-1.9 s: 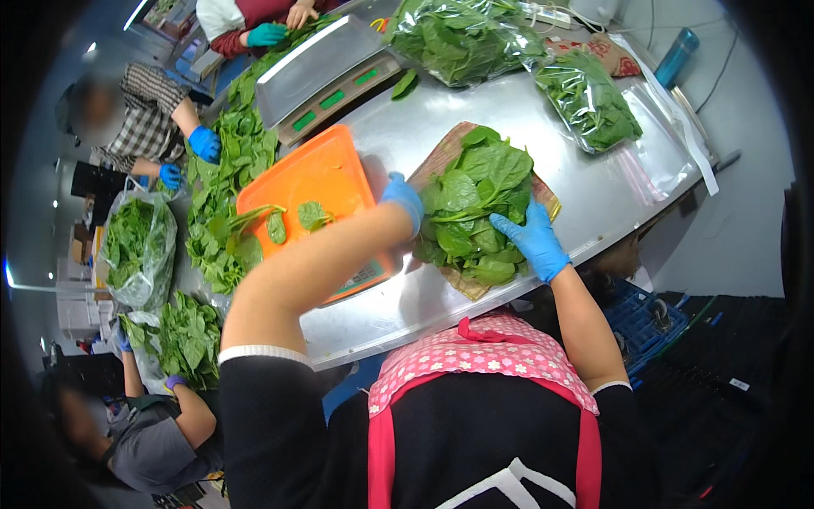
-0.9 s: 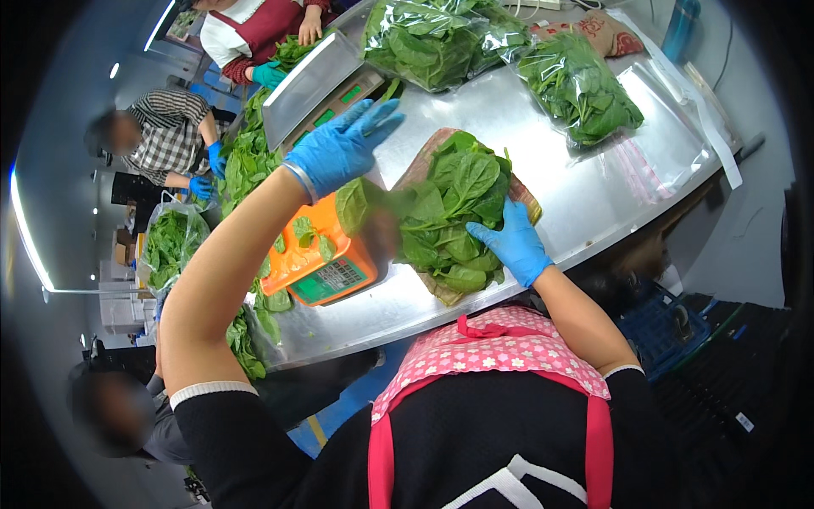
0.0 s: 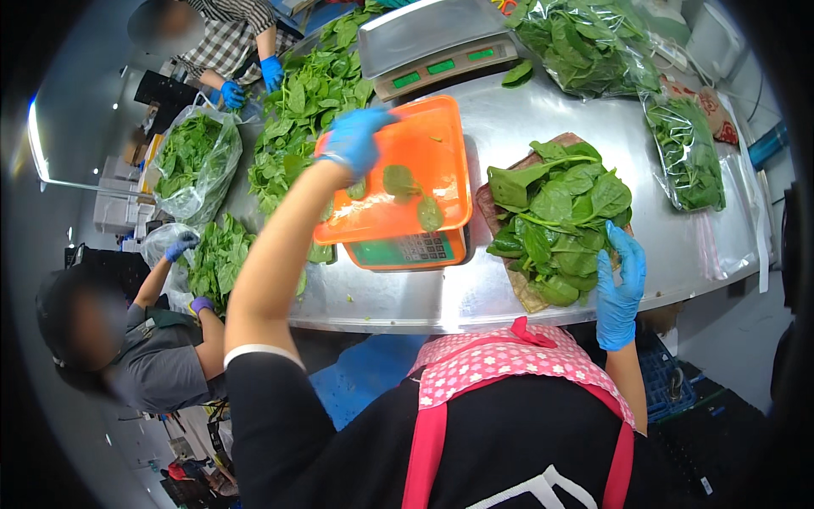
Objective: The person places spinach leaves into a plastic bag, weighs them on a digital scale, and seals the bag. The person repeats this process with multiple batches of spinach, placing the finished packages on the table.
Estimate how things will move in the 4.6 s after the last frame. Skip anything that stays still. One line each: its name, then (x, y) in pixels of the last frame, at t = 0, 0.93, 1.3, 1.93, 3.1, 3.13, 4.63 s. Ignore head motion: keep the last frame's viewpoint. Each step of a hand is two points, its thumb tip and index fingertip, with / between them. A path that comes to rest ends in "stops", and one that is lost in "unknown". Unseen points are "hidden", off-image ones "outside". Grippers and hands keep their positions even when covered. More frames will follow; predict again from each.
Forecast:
bunch of spinach leaves: (562, 221) (562, 221) (574, 220) (550, 215) (569, 242) (568, 241) (598, 236)
red and yellow wrapping sheet: (521, 288) (521, 288) (521, 288) (592, 238) (611, 242) (613, 238) (595, 241)
few loose spinach leaves: (388, 185) (373, 133) (559, 164) hidden hidden hidden hidden
left hand: (379, 140)/(402, 116) (372, 113)/(381, 95) (555, 182)/(552, 163) (512, 148)/(504, 135) (555, 206)/(553, 184) (556, 205)/(554, 183) (562, 264)/(561, 201)
right hand: (604, 255)/(611, 229) (492, 192)/(486, 171) (610, 256)/(609, 231) (591, 278)/(584, 270) (581, 281)/(577, 275) (580, 276)/(576, 270) (581, 262)/(580, 255)

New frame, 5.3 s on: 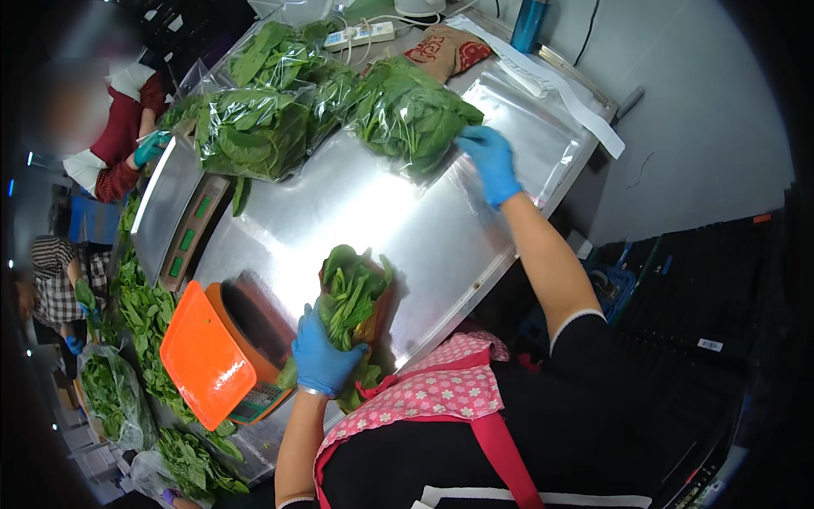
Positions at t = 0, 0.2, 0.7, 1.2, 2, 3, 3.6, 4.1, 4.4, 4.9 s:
bunch of spinach leaves: (347, 305) (346, 305) (337, 303) (328, 319) (358, 325) (365, 301) (338, 277) (366, 253) (365, 254) (362, 259)
red and yellow wrapping sheet: (375, 316) (375, 314) (366, 308) (360, 327) (380, 336) (381, 317) (361, 269) (384, 262) (381, 266) (372, 272)
clear plastic bag: (519, 143) (518, 148) (513, 145) (509, 140) (420, 204) (386, 199) (370, 157) (399, 141) (399, 145) (387, 160)
left hand: (358, 346)/(318, 300) (359, 342)/(334, 305) (342, 331)/(326, 310) (335, 358)/(321, 333) (352, 352)/(341, 331) (364, 311)/(354, 287) (339, 284)/(330, 270) (362, 265)/(348, 248) (366, 268)/(352, 237) (356, 274)/(343, 242)
right hand: (458, 138)/(460, 133) (511, 148)/(510, 146) (518, 135)/(515, 131) (536, 146)/(530, 131) (400, 264)/(390, 249) (376, 266)/(344, 252) (387, 242)/(428, 190) (408, 211)/(413, 204) (399, 198)/(401, 190) (418, 222)/(410, 210)

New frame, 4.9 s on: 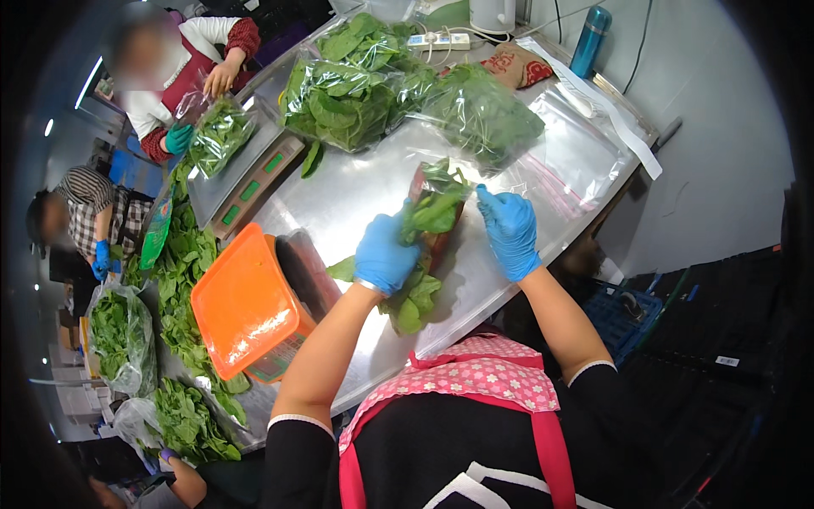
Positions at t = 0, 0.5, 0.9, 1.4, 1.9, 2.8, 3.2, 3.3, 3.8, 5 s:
bunch of spinach leaves: (425, 232) (445, 234) (456, 239) (431, 230) (427, 246) (394, 258) (400, 259) (401, 259) (424, 267) (436, 274)
red and yellow wrapping sheet: (435, 242) (446, 245) (453, 202) (443, 235) (450, 232) (420, 234) (426, 240) (428, 239) (450, 242) (450, 271)
clear plastic bag: (468, 140) (518, 182) (515, 176) (473, 157) (468, 159) (423, 159) (424, 164) (428, 165) (455, 151) (521, 208)
left hand: (418, 244)/(410, 214) (438, 242)/(435, 207) (444, 248)/(447, 195) (428, 229)/(421, 177) (431, 248)/(415, 194) (404, 236)/(382, 193) (405, 247)/(385, 205) (407, 248)/(387, 206) (432, 251)/(412, 207) (446, 266)/(429, 246)
right hand: (483, 204)/(478, 190) (488, 228)/(505, 197) (487, 198)/(471, 165) (479, 252)/(494, 218) (483, 201)/(487, 187) (441, 231)/(454, 200) (478, 205)/(475, 191) (483, 198)/(480, 182) (469, 170)/(488, 165) (434, 229)/(429, 219)

